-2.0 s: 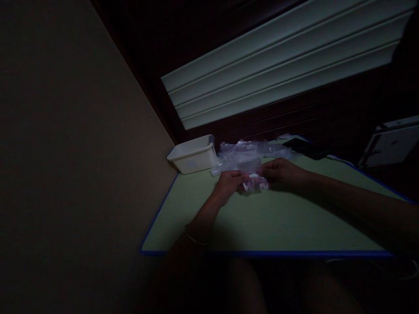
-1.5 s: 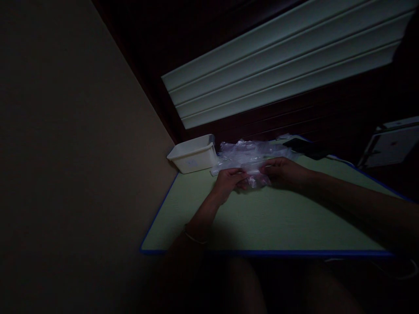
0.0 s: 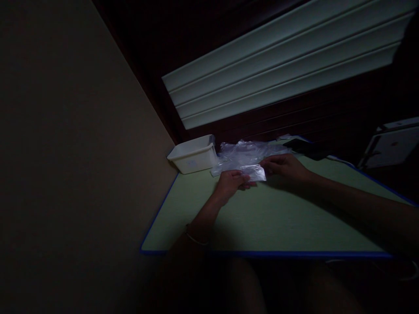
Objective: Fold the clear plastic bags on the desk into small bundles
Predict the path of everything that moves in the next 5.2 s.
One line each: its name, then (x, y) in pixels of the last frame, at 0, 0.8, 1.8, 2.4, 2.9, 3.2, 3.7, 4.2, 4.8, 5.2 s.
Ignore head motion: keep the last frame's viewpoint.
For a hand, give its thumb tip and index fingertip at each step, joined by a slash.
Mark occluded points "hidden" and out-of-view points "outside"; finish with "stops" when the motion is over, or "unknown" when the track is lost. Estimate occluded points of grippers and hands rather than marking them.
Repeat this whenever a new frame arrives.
folded clear plastic bag: (253, 174) (253, 169) (255, 172) (255, 172) (256, 172) (256, 173) (259, 173) (256, 183) (256, 187) (258, 183)
left hand: (251, 176)/(248, 179) (251, 173)/(247, 174) (253, 176)/(252, 175) (252, 174)/(249, 176) (254, 175)/(249, 177) (255, 175)/(250, 176) (260, 175)/(255, 176) (259, 172)/(257, 170) (259, 174)/(257, 175) (258, 173)/(255, 174)
right hand: (260, 163)/(263, 170) (262, 164)/(260, 163) (262, 164)/(258, 165) (262, 160)/(262, 166) (262, 160)/(263, 166) (264, 156)/(262, 168) (267, 159)/(269, 172) (260, 168)/(264, 178) (258, 172)/(262, 182) (261, 168)/(266, 178)

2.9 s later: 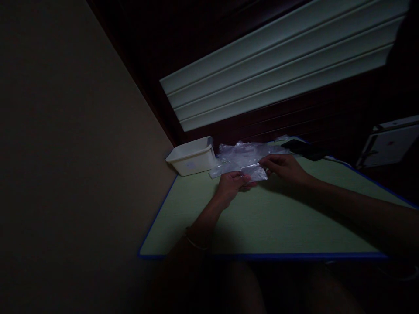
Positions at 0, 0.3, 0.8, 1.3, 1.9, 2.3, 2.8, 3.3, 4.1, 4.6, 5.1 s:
folded clear plastic bag: (254, 174) (255, 174) (257, 174) (255, 184) (255, 189) (256, 185) (259, 172) (260, 196) (264, 194) (251, 176) (255, 180)
left hand: (252, 176)/(248, 178) (253, 176)/(248, 178) (258, 177)/(254, 178) (257, 173)/(256, 172) (258, 175)/(256, 177) (256, 175)/(254, 176) (245, 167)/(245, 170) (247, 170)/(258, 183) (262, 181)/(276, 201) (247, 168)/(258, 174) (252, 173)/(262, 178)
right hand: (260, 161)/(261, 168) (262, 157)/(261, 169) (265, 160)/(268, 173) (258, 169)/(263, 179) (256, 174)/(261, 183) (259, 169)/(265, 179) (268, 158)/(273, 171) (257, 177)/(265, 188) (259, 176)/(268, 187) (262, 168)/(245, 165) (261, 168)/(246, 169)

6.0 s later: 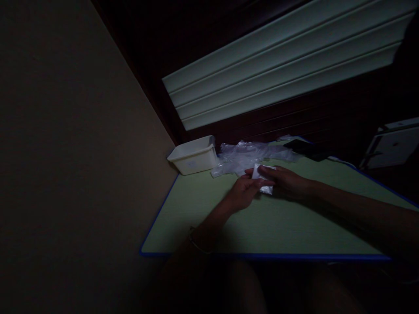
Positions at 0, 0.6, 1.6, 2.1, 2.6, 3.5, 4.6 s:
folded clear plastic bag: (263, 179) (266, 174) (266, 187) (268, 189) (268, 190) (268, 182) (261, 174)
left hand: (264, 179)/(274, 184) (270, 186)/(280, 189) (265, 183)/(273, 187) (270, 187)/(276, 187) (270, 189)/(276, 187) (271, 187)/(276, 188) (266, 184)/(274, 182)
right hand: (258, 167)/(247, 172) (262, 162)/(253, 166) (256, 172)/(248, 176) (256, 174)/(250, 177) (257, 174)/(252, 178) (259, 168)/(256, 172) (267, 153)/(255, 150)

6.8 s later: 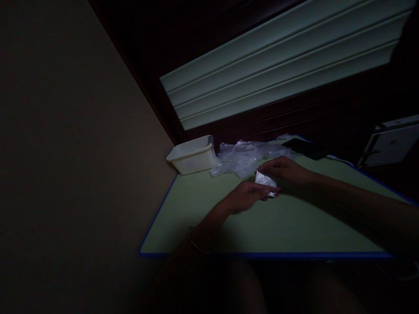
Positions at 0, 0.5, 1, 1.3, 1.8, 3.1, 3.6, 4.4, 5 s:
folded clear plastic bag: (266, 183) (266, 181) (266, 179) (264, 170) (259, 170) (254, 169) (254, 172) stops
left hand: (273, 190)/(283, 190) (272, 190)/(282, 191) (274, 193)/(284, 195) (259, 176)/(264, 183) (251, 172)/(251, 174) (247, 170)/(247, 173) (250, 173)/(251, 178) stops
right hand: (258, 170)/(262, 181) (258, 169)/(263, 180) (259, 166)/(264, 176) (263, 155)/(263, 163) (265, 154)/(260, 158) (259, 168)/(261, 173) (259, 169)/(261, 176) (258, 173)/(261, 179) (260, 170)/(263, 176)

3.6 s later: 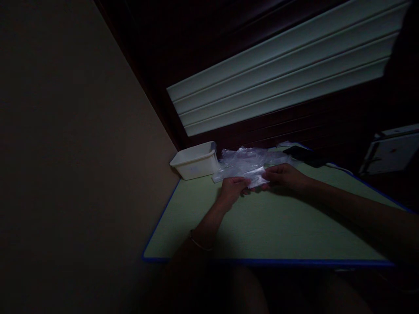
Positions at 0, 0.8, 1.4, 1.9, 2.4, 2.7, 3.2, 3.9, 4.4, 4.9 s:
folded clear plastic bag: (256, 178) (257, 182) (257, 180) (256, 180) (259, 182) (259, 181) (259, 178) (258, 188) (253, 189) (254, 182)
left hand: (252, 180)/(252, 184) (255, 181)/(255, 186) (252, 180)/(253, 184) (250, 181)/(250, 177) (246, 182)/(251, 180) (253, 182)/(251, 182) (256, 183)/(251, 181) (262, 186)/(267, 195) (257, 181)/(262, 184) (257, 182)/(263, 180)
right hand: (261, 176)/(263, 182) (260, 179)/(262, 185) (262, 177)/(264, 183) (263, 175)/(261, 174) (264, 175)/(264, 177) (267, 175)/(264, 180) (262, 172)/(265, 181) (260, 177)/(257, 179) (259, 185)/(246, 175) (266, 169)/(252, 162)

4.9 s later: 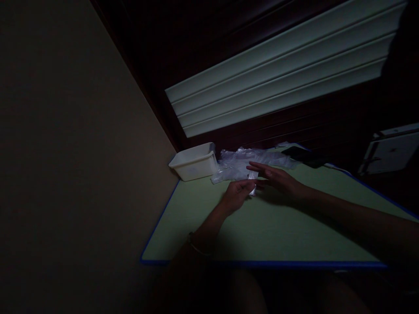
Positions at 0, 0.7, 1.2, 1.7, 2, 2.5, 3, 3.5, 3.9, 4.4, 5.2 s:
folded clear plastic bag: (253, 183) (253, 192) (256, 184) (258, 178) (260, 176) (258, 187) (260, 183) (262, 180) (261, 180) (259, 191) (261, 184)
left hand: (255, 184)/(262, 181) (255, 184)/(261, 182) (258, 186)/(268, 187) (259, 190)/(270, 190) (260, 191)/(271, 192) (253, 183)/(261, 182) (256, 186)/(264, 187) (257, 186)/(268, 190) (257, 188)/(266, 193) (251, 180)/(262, 183) (253, 183)/(265, 188)
right hand: (264, 171)/(250, 163) (262, 175)/(245, 177) (266, 165)/(248, 173) (271, 159)/(254, 170) (275, 153)/(258, 164) (267, 164)/(250, 175) (272, 159)/(254, 171) (273, 157)/(257, 169) (273, 157)/(258, 169) (265, 166)/(249, 177) (271, 160)/(255, 172)

